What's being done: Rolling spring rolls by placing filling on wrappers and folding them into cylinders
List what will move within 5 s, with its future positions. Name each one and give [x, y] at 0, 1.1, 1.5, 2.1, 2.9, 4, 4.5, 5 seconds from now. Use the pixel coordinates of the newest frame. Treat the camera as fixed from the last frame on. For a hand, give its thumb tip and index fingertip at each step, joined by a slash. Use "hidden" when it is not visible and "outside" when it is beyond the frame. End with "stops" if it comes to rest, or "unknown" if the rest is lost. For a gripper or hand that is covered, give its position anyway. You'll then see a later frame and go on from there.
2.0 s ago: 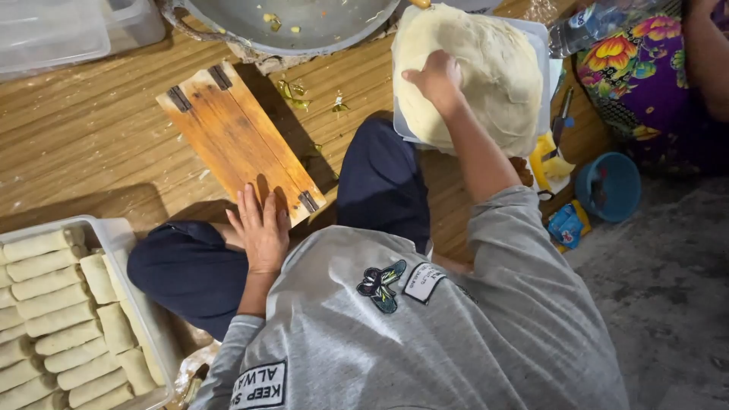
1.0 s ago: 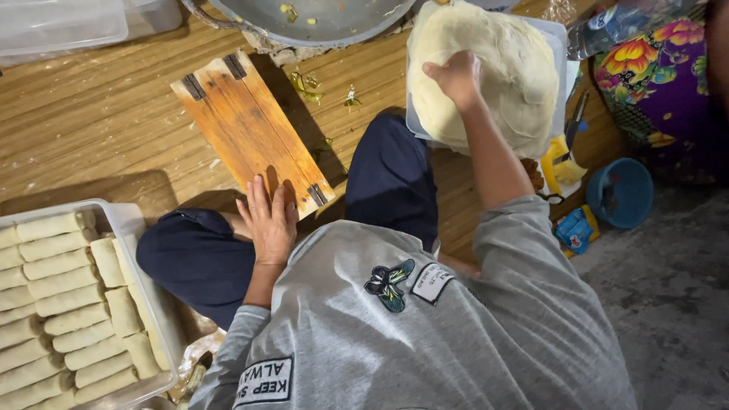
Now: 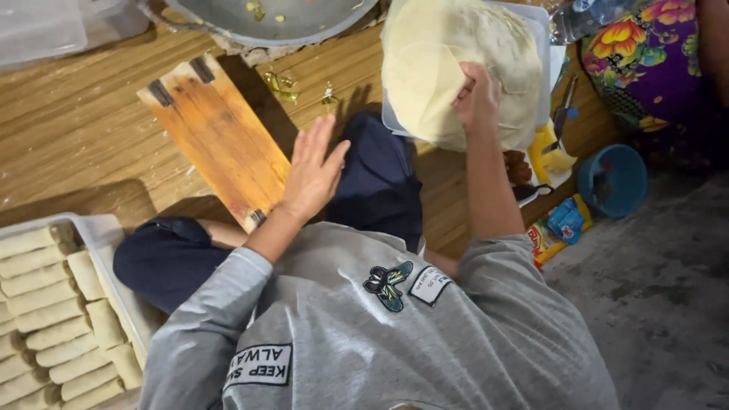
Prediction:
thin pale spring roll wrapper: [426, 91] [594, 94] [331, 84] [262, 186] [236, 173] [219, 105] [224, 125] [221, 120]
left hand: [343, 163]/[347, 143] [360, 161]/[364, 140] [294, 83]/[318, 92] [248, 190]/[248, 168] [208, 203]/[204, 170] [201, 148]/[207, 112] [266, 170]/[231, 128] [219, 156]/[217, 144]
right hand: [470, 68]/[462, 69] [595, 65]/[605, 52] [335, 96]/[337, 80] [240, 96]/[226, 110] [251, 148]/[258, 134] [268, 121]/[244, 112] [264, 144]/[247, 141] [258, 129]/[241, 119]

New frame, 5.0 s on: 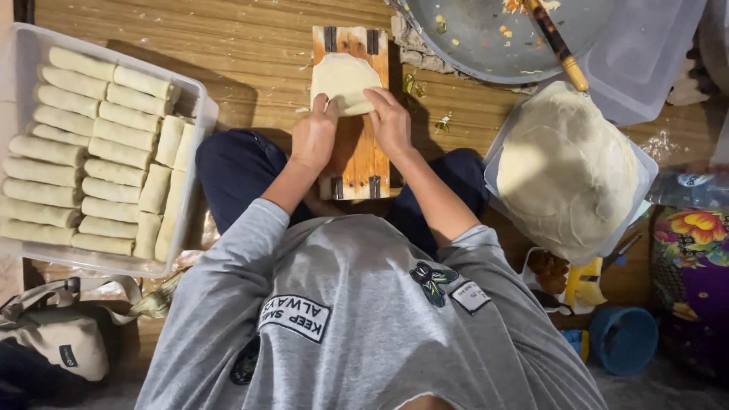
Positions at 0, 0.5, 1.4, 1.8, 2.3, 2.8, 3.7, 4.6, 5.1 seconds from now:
thin pale spring roll wrapper: [345, 84] [374, 97] [357, 93] [353, 94] [350, 100] [353, 110] stops
portion of vegetable filling: hidden hidden hidden hidden hidden hidden outside [502, 19] [484, 27]
left hand: [326, 112]/[331, 101] [346, 85]/[350, 71] [340, 138]/[341, 96] [340, 126]/[338, 121] [331, 131]/[338, 121] [356, 165]/[336, 133] [348, 147]/[335, 112] [347, 154]/[336, 119] [349, 158]/[337, 124]
right hand: [371, 111]/[365, 95] [400, 85]/[401, 73] [378, 130]/[372, 125] [374, 132]/[370, 119] [382, 130]/[379, 126] [372, 153]/[375, 138] outside [522, 14]/[520, 2] [482, 23]/[485, 23]

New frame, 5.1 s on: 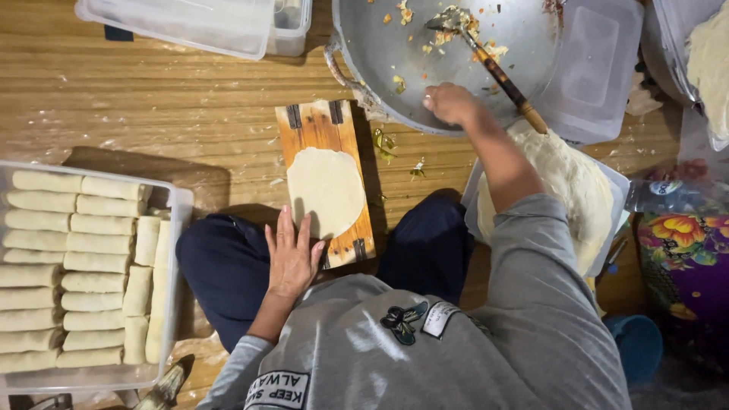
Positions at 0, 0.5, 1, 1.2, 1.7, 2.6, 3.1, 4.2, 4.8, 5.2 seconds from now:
portion of vegetable filling: [429, 100] [419, 115] [323, 209] [324, 220] [327, 221] [323, 219] [326, 217] hidden hidden hidden
left hand: [325, 244]/[309, 215] [324, 247]/[308, 220] [310, 241]/[298, 221] [307, 243]/[301, 237] [321, 234]/[322, 217] [330, 244]/[330, 241] [321, 235]/[313, 226] [341, 241]/[338, 216] [346, 239]/[347, 215] [345, 248]/[337, 207]
right hand: [425, 98]/[430, 96] [425, 118]/[417, 112] [328, 216]/[314, 207] [325, 233]/[313, 211] [331, 230]/[327, 219] [342, 239]/[337, 233] [340, 222]/[336, 221] [342, 213]/[338, 205] [367, 246]/[369, 233] [347, 255]/[358, 234]

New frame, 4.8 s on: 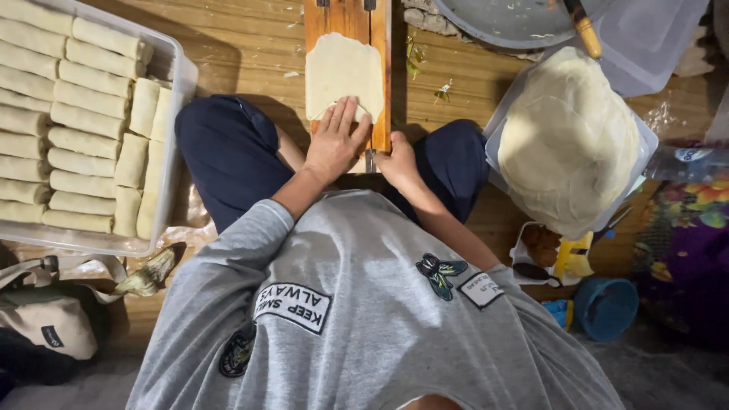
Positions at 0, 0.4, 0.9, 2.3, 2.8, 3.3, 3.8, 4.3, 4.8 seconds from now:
thin pale spring roll wrapper: [343, 77] [334, 70] [326, 68] [336, 70] [329, 67] [325, 70] [320, 63] [326, 70] [328, 71]
left hand: [361, 141]/[369, 112] [357, 151]/[358, 100] [349, 124]/[353, 92] [344, 73]/[334, 63] [345, 88]/[342, 80] [319, 103]/[306, 103] [303, 99]/[296, 102] [326, 111]/[327, 95] [330, 112]/[330, 99]
right hand: [381, 155]/[385, 141] [357, 159]/[373, 140] [345, 157]/[367, 132] [353, 123]/[351, 117] [360, 66]/[363, 67] [341, 79]/[340, 75] [311, 105]/[314, 105] [329, 66]/[330, 44] [338, 68]/[337, 45]

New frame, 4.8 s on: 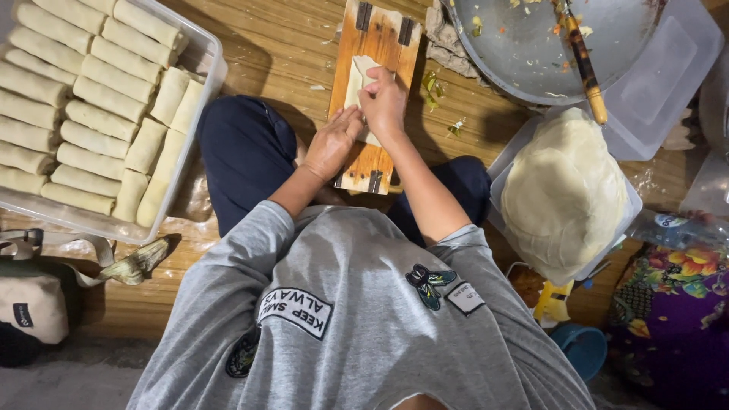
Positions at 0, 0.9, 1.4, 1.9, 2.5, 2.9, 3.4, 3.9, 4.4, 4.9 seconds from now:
thin pale spring roll wrapper: [360, 97] [371, 101] [365, 100] [364, 100] [371, 101] [373, 95] [376, 95] [375, 91] [376, 81] [381, 57]
left hand: [355, 135]/[357, 123] [359, 146]/[365, 129] [355, 142]/[358, 125] [354, 144]/[357, 129] [360, 148]/[361, 133] [358, 134]/[360, 119] [361, 133]/[369, 104] [356, 83]/[365, 62] [360, 88]/[362, 66] [365, 76]/[379, 39]
right hand: [368, 95]/[370, 74] [367, 154]/[375, 136] [370, 97]/[369, 103] [370, 90]/[370, 98] [370, 155]/[378, 135] [381, 131]/[378, 126] [372, 136]/[380, 110] [391, 93]/[384, 85] [387, 94]/[390, 87] [380, 79]/[385, 48]

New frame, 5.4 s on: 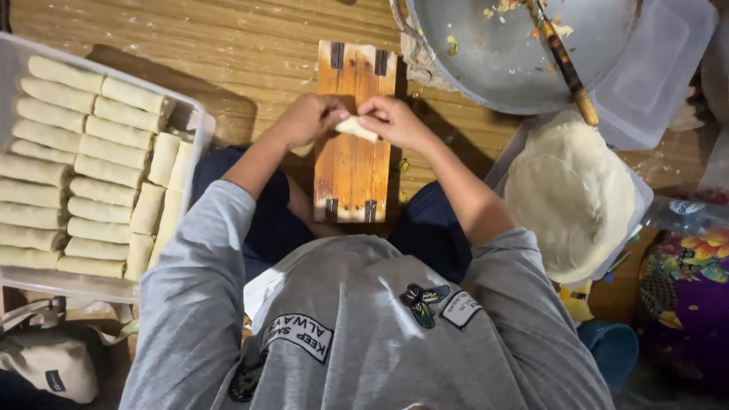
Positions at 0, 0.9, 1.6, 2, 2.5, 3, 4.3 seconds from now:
thin pale spring roll wrapper: [357, 128] [346, 129] [333, 148] [331, 162] [309, 170] [99, 156] hidden
left hand: [346, 119]/[345, 119] [341, 136]/[349, 110] [332, 135]/[327, 125] [326, 168]/[329, 147] [297, 165]/[284, 122] [92, 160]/[75, 162] [105, 126]/[75, 118]
right hand: [364, 120]/[363, 110] [345, 142]/[346, 117] [337, 152]/[340, 123] [332, 171]/[337, 137] [317, 185]/[314, 160] [284, 200]/[276, 184] [380, 180]/[377, 171]

